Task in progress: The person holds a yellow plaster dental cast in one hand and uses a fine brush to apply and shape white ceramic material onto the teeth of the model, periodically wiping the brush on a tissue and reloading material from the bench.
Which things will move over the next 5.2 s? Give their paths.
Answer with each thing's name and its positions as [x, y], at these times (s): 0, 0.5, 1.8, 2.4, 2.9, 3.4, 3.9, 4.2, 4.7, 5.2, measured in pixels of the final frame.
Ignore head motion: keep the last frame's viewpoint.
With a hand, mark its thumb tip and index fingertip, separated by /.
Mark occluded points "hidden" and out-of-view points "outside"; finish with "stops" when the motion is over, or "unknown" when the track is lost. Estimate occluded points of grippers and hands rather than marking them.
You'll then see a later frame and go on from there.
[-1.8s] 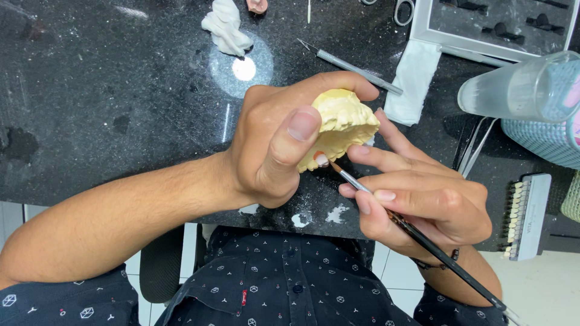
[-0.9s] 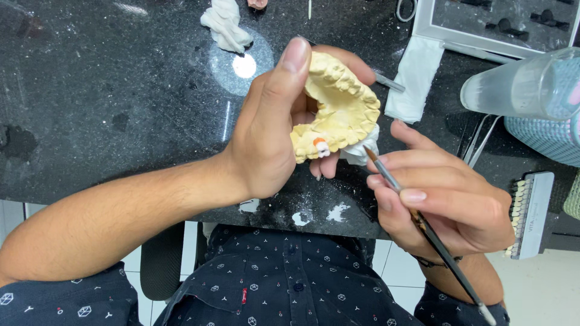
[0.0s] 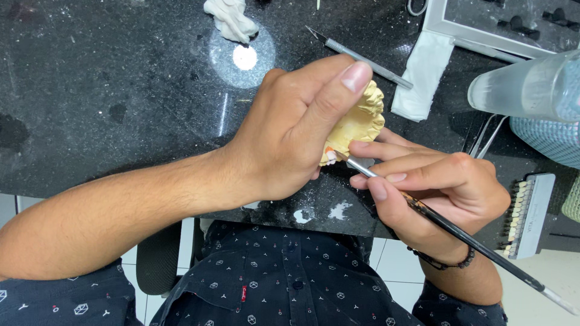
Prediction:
yellow plaster dental cast: [359, 122] [364, 123] [364, 121] [367, 123] [372, 127] [373, 127] [379, 128] [379, 129] [405, 105] [434, 104]
fine black-handled brush: [453, 230] [455, 228] [444, 227] [446, 228] [449, 227] [453, 225] [462, 228] [464, 229] [503, 203] [527, 178]
large crumpled white tissue: [361, 164] [360, 164] [363, 168] [366, 169] [371, 170] [372, 169] [378, 170] [378, 171] [438, 115] [474, 38]
left hand: [364, 59]/[360, 116] [368, 82]/[359, 120] [366, 69]/[362, 139] [370, 71]/[365, 136] [375, 78]/[370, 138] [375, 78]/[370, 137] [381, 79]/[376, 136] [382, 78]/[376, 137] [378, 81]/[413, 76] [430, 167]/[422, 60]
right hand: [374, 170]/[400, 173] [374, 173]/[399, 178] [373, 182]/[401, 176] [376, 182]/[403, 178] [381, 180]/[406, 181] [380, 177]/[407, 180] [388, 176]/[414, 180] [390, 176]/[417, 180] [457, 158]/[482, 159] [479, 132]/[490, 104]

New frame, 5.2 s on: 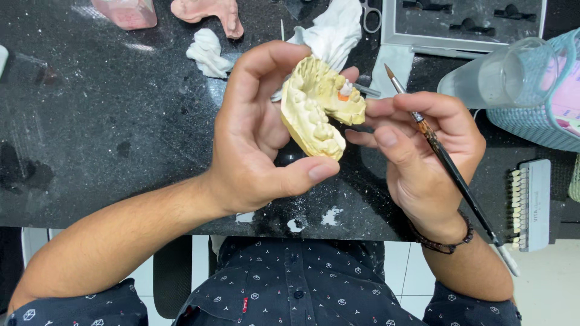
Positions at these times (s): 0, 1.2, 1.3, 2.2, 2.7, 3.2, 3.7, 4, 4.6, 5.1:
yellow plaster dental cast: [317, 104] [328, 156] [326, 157] [323, 157] [323, 159] [332, 151] [338, 149] [339, 148] [342, 145] [344, 144]
fine black-handled brush: [450, 168] [487, 205] [485, 206] [483, 199] [481, 201] [497, 189] [485, 215] [481, 214] [482, 193] [483, 195]
large crumpled white tissue: [332, 34] [340, 84] [336, 84] [333, 86] [333, 87] [343, 73] [346, 67] [346, 66] [352, 55] [353, 54]
left hand: [328, 169]/[298, 63] [315, 194]/[349, 98] [309, 193]/[342, 100] [308, 198]/[347, 101] [309, 200]/[344, 105] [337, 180]/[357, 100] [339, 163]/[361, 95] [341, 163]/[363, 96] [336, 139]/[367, 107] [334, 138]/[368, 106]
right hand: [392, 126]/[403, 97] [406, 161]/[431, 159] [401, 161]/[426, 158] [399, 158]/[426, 161] [400, 159]/[427, 162] [423, 143]/[451, 137] [399, 150]/[427, 147] [393, 147]/[424, 147] [405, 142]/[428, 144] [402, 137]/[426, 141]

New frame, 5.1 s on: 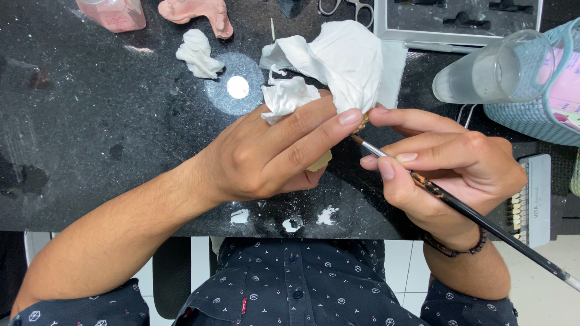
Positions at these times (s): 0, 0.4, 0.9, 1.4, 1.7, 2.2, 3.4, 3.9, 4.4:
yellow plaster dental cast: [323, 158] [324, 156] [301, 95] [247, 58] [216, 37] [219, 58] [224, 71] [240, 76] [242, 79]
fine black-handled brush: [465, 210] [469, 206] outside outside [418, 157] [447, 166] [399, 94] stops
large crumpled white tissue: [328, 65] [330, 66] [312, 33] [283, 40] [268, 27] [253, 30] [243, 7] [260, 16] [266, 31]
left hand: [315, 150]/[343, 120] [314, 150]/[345, 116] [325, 137]/[306, 21] [298, 102]/outside [273, 66]/outside [286, 98]/outside [276, 106]/outside [276, 111]/[223, 15] [283, 114]/[226, 24]
right hand: [381, 149]/[406, 154] [398, 151]/[425, 151] outside [578, 106]/[579, 104] [395, 129]/[398, 117] [415, 126]/[421, 141] [332, 109]/[334, 109] [328, 117]/[334, 118] [333, 115]/[337, 116]

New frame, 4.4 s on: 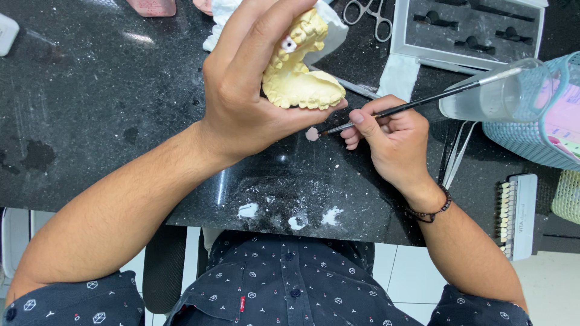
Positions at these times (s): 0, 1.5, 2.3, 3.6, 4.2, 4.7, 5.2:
yellow plaster dental cast: [297, 68] [340, 179] [339, 179] [343, 176] [343, 175] [276, 58] [287, 58]
fine black-handled brush: [420, 102] [460, 205] [460, 207] [449, 216] [444, 221] [417, 139] [428, 106]
large crumpled white tissue: [328, 27] [345, 107] [345, 109] [342, 105] [342, 103] [304, 30] [310, 30]
left hand: [323, 105]/[302, 16] [338, 214]/[384, 148] [337, 212]/[383, 152] [342, 204]/[387, 141] [344, 204]/[390, 137] [299, 87]/[279, 31] [303, 84]/[285, 31]
right hand: [356, 114]/[358, 116] [411, 191]/[428, 180] [402, 187]/[420, 176] [390, 184]/[416, 174] [393, 187]/[420, 179] [359, 128]/[360, 122] [361, 120]/[361, 116]

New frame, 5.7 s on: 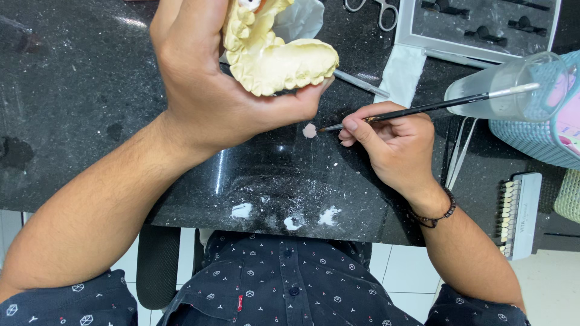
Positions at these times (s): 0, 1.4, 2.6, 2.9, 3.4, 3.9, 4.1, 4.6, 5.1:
yellow plaster dental cast: [272, 53] [332, 179] [332, 175] [339, 167] [345, 169] stops
fine black-handled brush: [428, 108] [469, 211] [455, 222] [452, 218] stops
large crumpled white tissue: [299, 20] [337, 96] [336, 91] [328, 86] [326, 93] stops
left hand: [292, 84]/[268, 19] [330, 210]/[382, 145] [331, 205]/[384, 136] [341, 193]/[378, 121] [345, 196]/[377, 120] stops
right hand: [351, 121]/[351, 118] [402, 179]/[424, 175] [383, 187]/[407, 179] [392, 182]/[420, 175] [394, 179]/[418, 175] [391, 176]/[412, 171] stops

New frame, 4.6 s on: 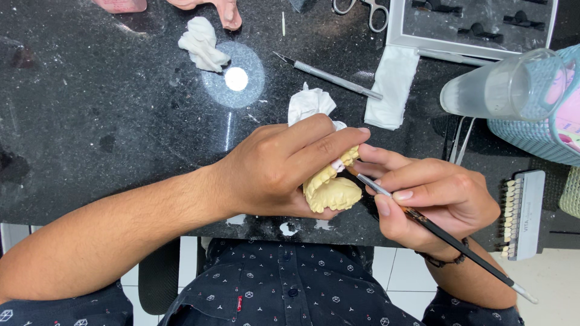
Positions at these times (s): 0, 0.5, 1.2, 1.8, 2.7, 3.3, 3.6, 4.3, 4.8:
yellow plaster dental cast: [331, 183] [330, 182] [329, 183] [274, 91] [288, 113] [323, 179] stops
fine black-handled brush: [441, 234] [441, 233] [439, 232] outside [532, 193] [436, 256] [417, 256] [412, 256] [412, 253]
large crumpled white tissue: [312, 104] [311, 104] [310, 105] [302, 62] [231, 22] [298, 93] stops
left hand: [339, 206]/[362, 133] [337, 207]/[362, 134] [336, 206]/[361, 134] [296, 117]/[268, 17] [321, 144]/[302, 41] [341, 187]/[362, 125] [344, 182]/[363, 124] stops
right hand: [378, 191]/[403, 185] [377, 190]/[400, 184] [379, 191]/[403, 183] outside/[561, 104] [484, 129]/[473, 127] [370, 202]/[399, 196] [359, 199]/[384, 199] stops

